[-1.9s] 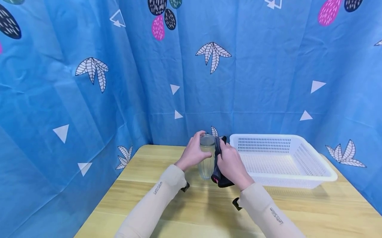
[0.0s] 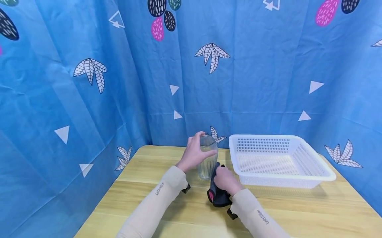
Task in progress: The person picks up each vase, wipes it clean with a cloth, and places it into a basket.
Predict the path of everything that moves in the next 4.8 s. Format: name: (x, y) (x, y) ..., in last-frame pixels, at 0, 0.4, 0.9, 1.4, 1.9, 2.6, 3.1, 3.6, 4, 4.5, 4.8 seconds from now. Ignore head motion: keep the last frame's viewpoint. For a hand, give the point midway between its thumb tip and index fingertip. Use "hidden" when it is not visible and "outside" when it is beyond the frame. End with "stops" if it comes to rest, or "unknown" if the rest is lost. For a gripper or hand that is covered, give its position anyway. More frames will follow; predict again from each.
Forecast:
dark gray and pink cloth: (218, 187) (219, 184) (220, 167) (218, 184) (218, 180) (218, 174) (218, 186) (218, 164) (219, 174) (218, 185) (220, 175)
right hand: (215, 176) (214, 167) (216, 147) (215, 172) (215, 161) (217, 156) (214, 173) (215, 146) (217, 156) (215, 169) (216, 154)

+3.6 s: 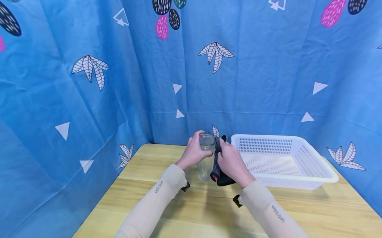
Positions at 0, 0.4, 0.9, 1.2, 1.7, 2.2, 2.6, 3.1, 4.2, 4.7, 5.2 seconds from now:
dark gray and pink cloth: (220, 164) (221, 173) (219, 184) (222, 175) (221, 171) (218, 187) (221, 173) (220, 170) (221, 168) (221, 171) (221, 185)
right hand: (217, 145) (219, 155) (216, 169) (218, 153) (219, 152) (216, 172) (217, 152) (218, 152) (217, 146) (219, 152) (217, 174)

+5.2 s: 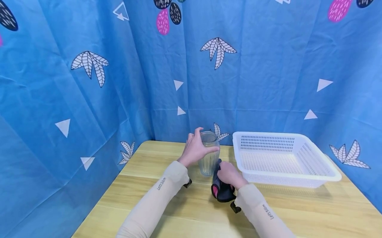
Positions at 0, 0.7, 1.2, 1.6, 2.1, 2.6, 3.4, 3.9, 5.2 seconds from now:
dark gray and pink cloth: (222, 183) (223, 160) (222, 172) (221, 181) (223, 165) (221, 171) (222, 173) (222, 161) (222, 180)
right hand: (218, 172) (218, 139) (220, 156) (219, 170) (220, 143) (220, 152) (219, 153) (221, 142) (222, 158)

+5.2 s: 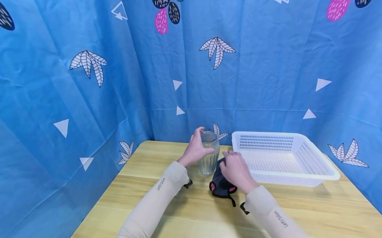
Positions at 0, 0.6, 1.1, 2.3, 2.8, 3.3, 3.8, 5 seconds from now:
clear ribbed glass vase: (208, 153) (209, 154) (209, 153) (210, 154) (209, 149) (224, 138) (246, 130) (274, 147)
left hand: (206, 138) (207, 139) (207, 139) (207, 143) (208, 137) (226, 127) (255, 120) (284, 142)
right hand: (221, 158) (267, 149) (306, 149) (320, 157) stops

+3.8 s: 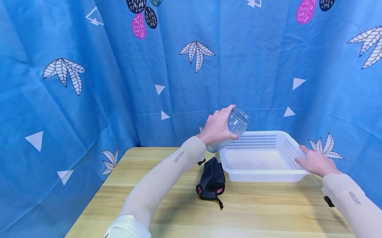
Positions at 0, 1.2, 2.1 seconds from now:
clear ribbed glass vase: (229, 131) (257, 145) (257, 157)
left hand: (236, 121) (266, 140) (265, 152)

